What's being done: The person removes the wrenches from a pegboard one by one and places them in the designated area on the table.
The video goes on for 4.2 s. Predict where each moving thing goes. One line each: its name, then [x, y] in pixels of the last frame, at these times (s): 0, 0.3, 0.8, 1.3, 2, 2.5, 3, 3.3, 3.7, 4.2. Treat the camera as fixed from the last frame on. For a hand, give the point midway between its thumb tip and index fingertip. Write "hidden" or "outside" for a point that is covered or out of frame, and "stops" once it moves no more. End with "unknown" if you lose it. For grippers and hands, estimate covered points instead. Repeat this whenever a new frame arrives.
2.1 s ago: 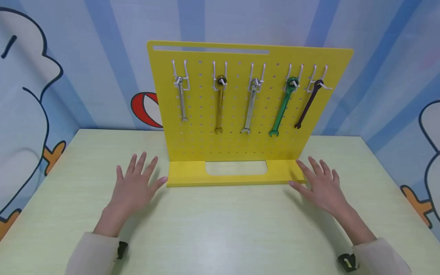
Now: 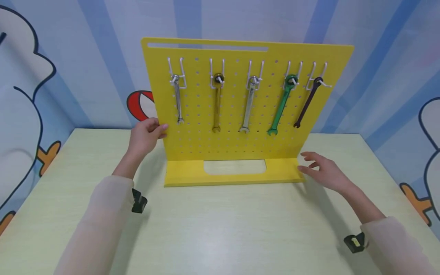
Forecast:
purple wrench: [308, 102] [308, 102] [308, 102] [308, 102] [311, 107] [315, 112] [320, 114] [320, 116] [311, 128] [295, 141]
right hand: [293, 159] [295, 142] [302, 116] [300, 105] [303, 107] [308, 111] [313, 113] [313, 115] [305, 125] [290, 137]

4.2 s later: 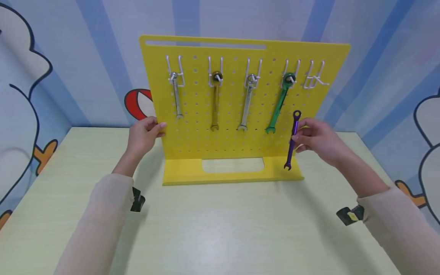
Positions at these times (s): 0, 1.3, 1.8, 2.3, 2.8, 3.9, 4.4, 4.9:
purple wrench: [293, 140] [245, 172] [230, 187] [217, 195] [201, 202] [178, 212] stops
right hand: [288, 135] [243, 163] [228, 177] [216, 184] [201, 191] [181, 201] [183, 199] [188, 194]

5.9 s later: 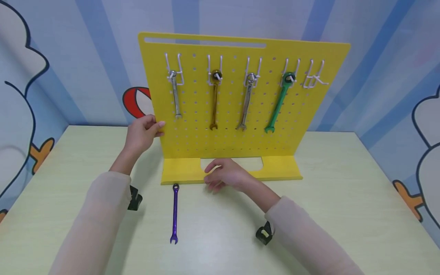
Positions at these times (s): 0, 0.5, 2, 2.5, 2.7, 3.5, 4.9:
right hand: [206, 173] [213, 167] [247, 140] [263, 127] [267, 121] [278, 108] [273, 107]

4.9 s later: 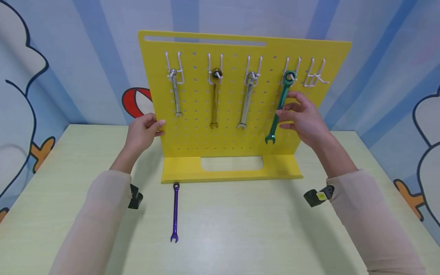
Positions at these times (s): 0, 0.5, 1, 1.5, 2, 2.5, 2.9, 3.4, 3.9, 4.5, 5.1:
green wrench: [280, 108] [281, 109] [282, 109] [284, 111] [284, 112] [284, 113] [282, 115] [272, 127] [258, 142] [240, 159] [227, 172]
right hand: [274, 106] [275, 107] [277, 107] [277, 108] [279, 110] [279, 111] [277, 114] [267, 124] [255, 136] [237, 152] [226, 163]

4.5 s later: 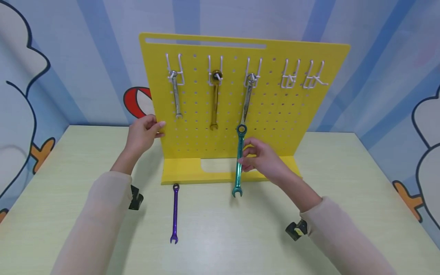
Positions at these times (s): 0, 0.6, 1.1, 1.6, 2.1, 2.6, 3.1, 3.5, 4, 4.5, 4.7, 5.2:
green wrench: [239, 160] [227, 173] [219, 180] [210, 189] [205, 198] [202, 204] [200, 212] [199, 215] [197, 218] [196, 220] stops
right hand: [237, 153] [225, 164] [218, 169] [211, 178] [206, 184] [204, 189] [202, 195] [201, 199] [199, 203] stops

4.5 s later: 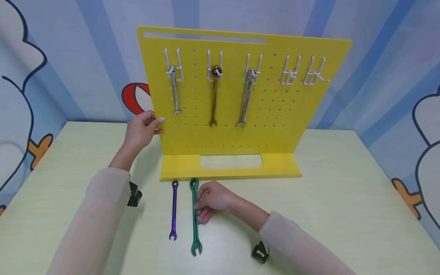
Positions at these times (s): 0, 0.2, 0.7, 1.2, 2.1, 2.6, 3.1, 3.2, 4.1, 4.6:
right hand: [197, 200] [196, 201] [197, 199] [199, 195] [203, 187] [208, 175] [213, 164] [214, 162] [230, 138] [239, 127]

